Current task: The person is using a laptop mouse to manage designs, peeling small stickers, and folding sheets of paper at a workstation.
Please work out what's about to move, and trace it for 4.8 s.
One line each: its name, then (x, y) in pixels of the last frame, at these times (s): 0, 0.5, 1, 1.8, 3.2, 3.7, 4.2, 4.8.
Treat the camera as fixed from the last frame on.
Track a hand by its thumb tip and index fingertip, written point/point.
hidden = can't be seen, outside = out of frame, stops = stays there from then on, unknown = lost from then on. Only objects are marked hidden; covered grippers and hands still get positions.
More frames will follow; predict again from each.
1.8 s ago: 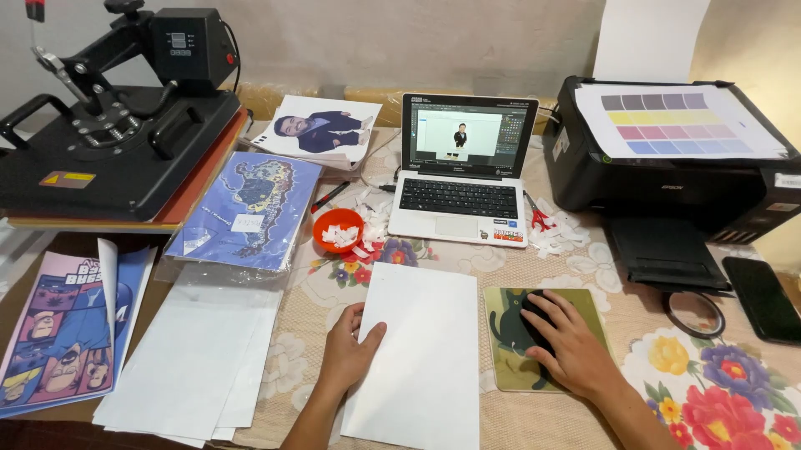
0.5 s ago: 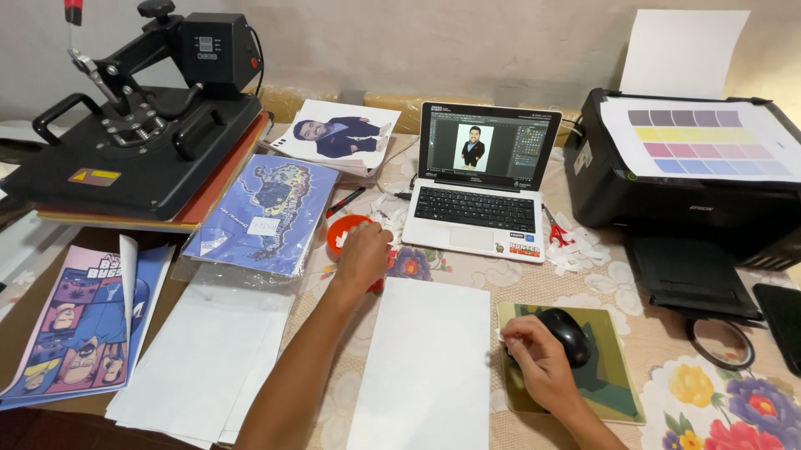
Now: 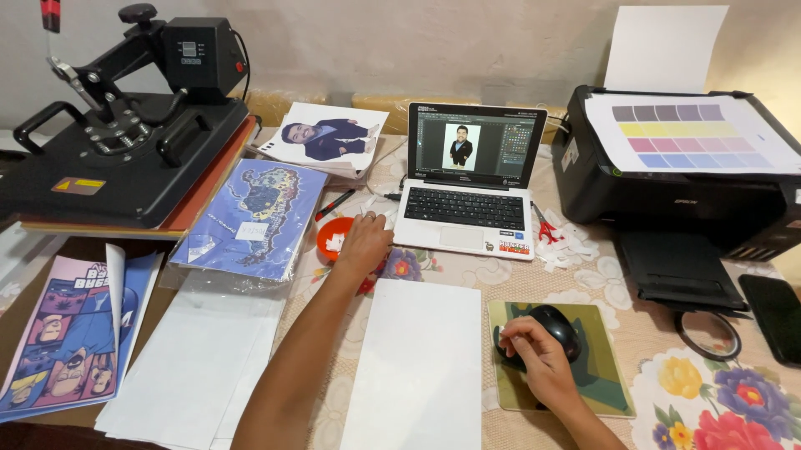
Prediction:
small white sticker strip: hidden hidden (451, 270) (482, 297) (493, 291) stops
left hand: (380, 238)/(381, 245) (373, 234)/(385, 231) (443, 267)/(453, 265) (466, 293)/(486, 279) (487, 289)/(493, 281) (492, 292)/(500, 280) (488, 287)/(496, 281) (491, 294)/(492, 276)
right hand: (517, 334)/(504, 338) (510, 336)/(503, 331) (499, 291)/(494, 285) (487, 302)/(492, 290) (496, 299)/(498, 287) (502, 299)/(505, 287) (492, 308)/(503, 284) (503, 304)/(525, 302)

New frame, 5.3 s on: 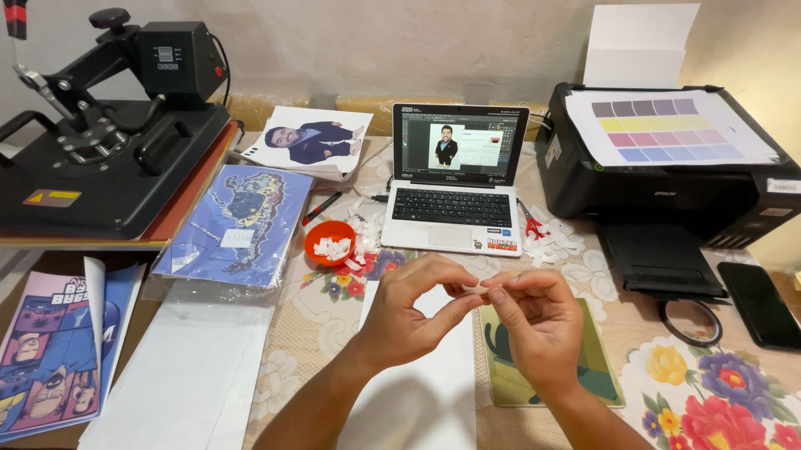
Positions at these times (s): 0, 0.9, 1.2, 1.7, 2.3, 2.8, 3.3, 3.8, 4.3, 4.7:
left hand: (481, 298)/(478, 285) (479, 303)/(480, 285) (471, 286)/(480, 278) (475, 288)/(479, 279) (476, 291)/(479, 283) (476, 290)/(480, 281) (476, 287)/(482, 275) (478, 288)/(482, 277) (476, 289)/(478, 279) (471, 282)/(469, 282)
right hand: (497, 295)/(510, 290) (488, 301)/(489, 295) (490, 297)/(490, 290) (490, 296)/(485, 282) (490, 297)/(493, 287) (490, 299)/(488, 285) (474, 312)/(484, 280) (482, 305)/(483, 278) (482, 301)/(481, 278) (491, 301)/(507, 291)

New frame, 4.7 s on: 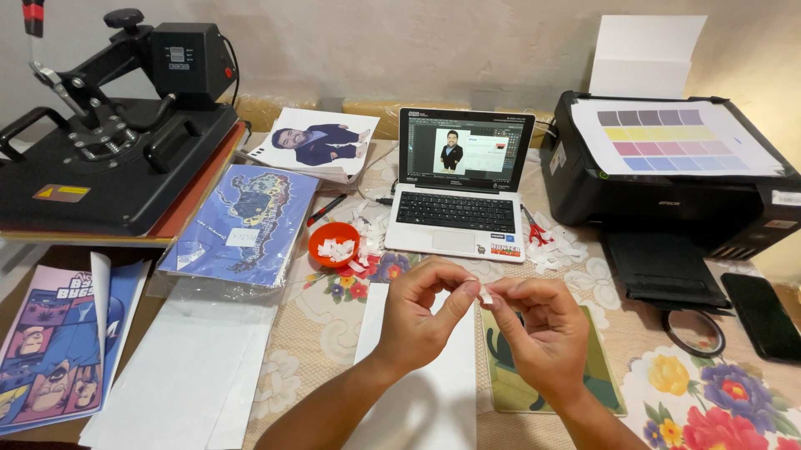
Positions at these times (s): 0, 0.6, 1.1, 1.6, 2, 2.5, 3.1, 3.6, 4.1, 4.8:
small white sticker strip: (484, 295) (486, 295) (494, 297) (498, 293) (503, 293) (502, 295) (503, 297) (503, 297) (512, 299) (498, 299)
left hand: (476, 286)/(473, 287) (472, 286)/(474, 291) (475, 295)/(479, 298) (476, 294)/(486, 292) (487, 300)/(498, 297) (485, 297)/(495, 294) (489, 301)/(498, 297) (491, 302)/(499, 297) (496, 311)/(506, 299) (490, 300)/(496, 302)
right hand: (495, 306)/(511, 296) (477, 313)/(496, 297) (494, 306)/(511, 296) (499, 302)/(517, 295) (507, 297)/(520, 296) (504, 303)/(518, 305) (502, 304)/(526, 308) (505, 304)/(528, 307) (507, 307)/(530, 310) (507, 301)/(524, 299)

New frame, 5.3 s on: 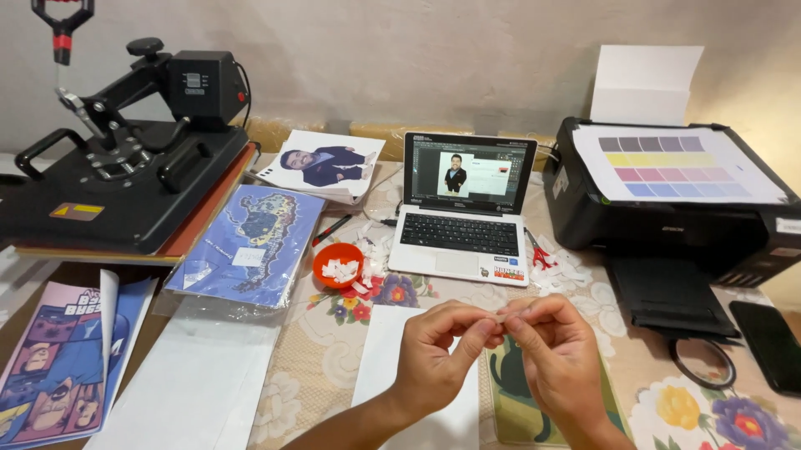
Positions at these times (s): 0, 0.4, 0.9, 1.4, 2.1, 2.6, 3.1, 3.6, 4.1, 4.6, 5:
small white sticker strip: (502, 320) (503, 319) (499, 317) (489, 312) (497, 325) (494, 324) (495, 324) (491, 330) (495, 340) (471, 324) (332, 243)
left hand: (492, 324)/(497, 324) (492, 325)/(498, 325) (488, 320)/(495, 322) (479, 311)/(484, 315) (496, 336)/(492, 316) (485, 326)/(482, 307) (488, 335)/(476, 295) (479, 329)/(468, 309) (483, 336)/(475, 304) (459, 324)/(444, 308) (322, 238)/(323, 234)
right hand: (513, 324)/(525, 320) (514, 324)/(526, 320) (513, 323)/(537, 312) (513, 318)/(531, 308) (509, 325)/(537, 311) (506, 329)/(521, 296) (508, 331)/(533, 302) (499, 348)/(522, 310) (506, 346)/(526, 316) (508, 338)/(528, 297) (530, 335)/(536, 318)

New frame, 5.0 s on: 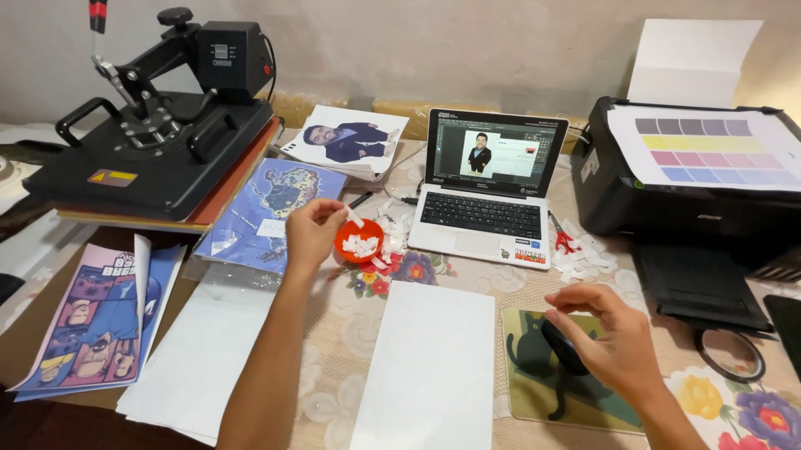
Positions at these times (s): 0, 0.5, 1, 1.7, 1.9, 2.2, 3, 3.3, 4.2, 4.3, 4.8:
white sheet of paper: (431, 369) (431, 369) (431, 369) (431, 369) (431, 369) (431, 369) (431, 369) (438, 370) (459, 403) (450, 406) (442, 379)
left hand: (346, 213)/(346, 209) (350, 240)/(362, 238) (378, 243)/(386, 247) (387, 230)/(390, 235) (384, 227)/(387, 235) (378, 219)/(390, 228) (410, 291)/(408, 291) (402, 287)/(399, 293) (420, 268)/(426, 260) (420, 266)/(427, 259) (433, 292)/(429, 271)
right hand: (550, 316)/(558, 300) (559, 320)/(563, 312) (559, 322)/(563, 316) (557, 324)/(559, 319) (554, 325)/(556, 320) (558, 324)/(560, 321) (551, 328)/(553, 323) (551, 328)/(552, 324) (426, 277)/(427, 251) (425, 272)/(425, 251) (443, 258)/(440, 255)

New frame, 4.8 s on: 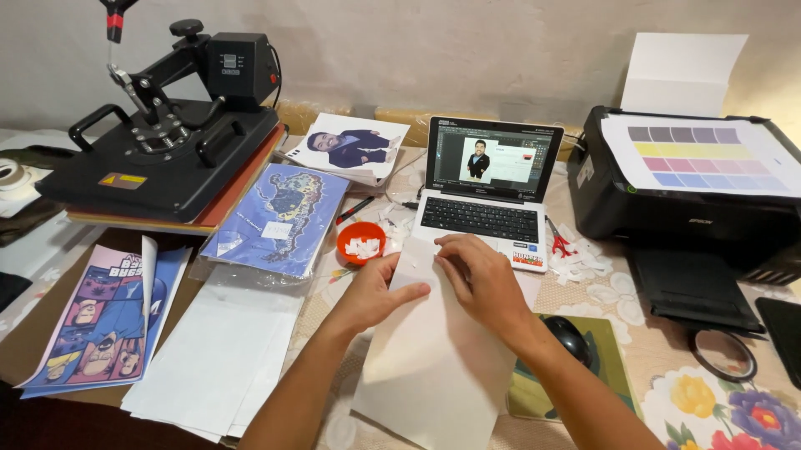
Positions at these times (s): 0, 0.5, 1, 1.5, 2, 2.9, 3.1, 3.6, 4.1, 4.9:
white sheet of paper: (441, 344) (422, 348) (415, 349) (433, 349) (459, 347) (418, 370) stops
left hand: (433, 291)/(429, 272) (443, 294)/(442, 277) (441, 297)/(440, 285) (444, 295)/(443, 289) (450, 324)/(452, 313) (422, 301)/(410, 268) (438, 306)/(432, 285) (435, 270)/(436, 264) (387, 240)/(395, 235) (424, 240)/(426, 240)
right hand: (442, 259)/(439, 255) (477, 258)/(479, 250) (492, 259)/(488, 259) (498, 270)/(495, 274) (497, 277)/(492, 270) (529, 312)/(519, 309) (509, 325)/(501, 322) (519, 325)/(521, 326) (508, 336)/(510, 341) (511, 335)/(522, 327)

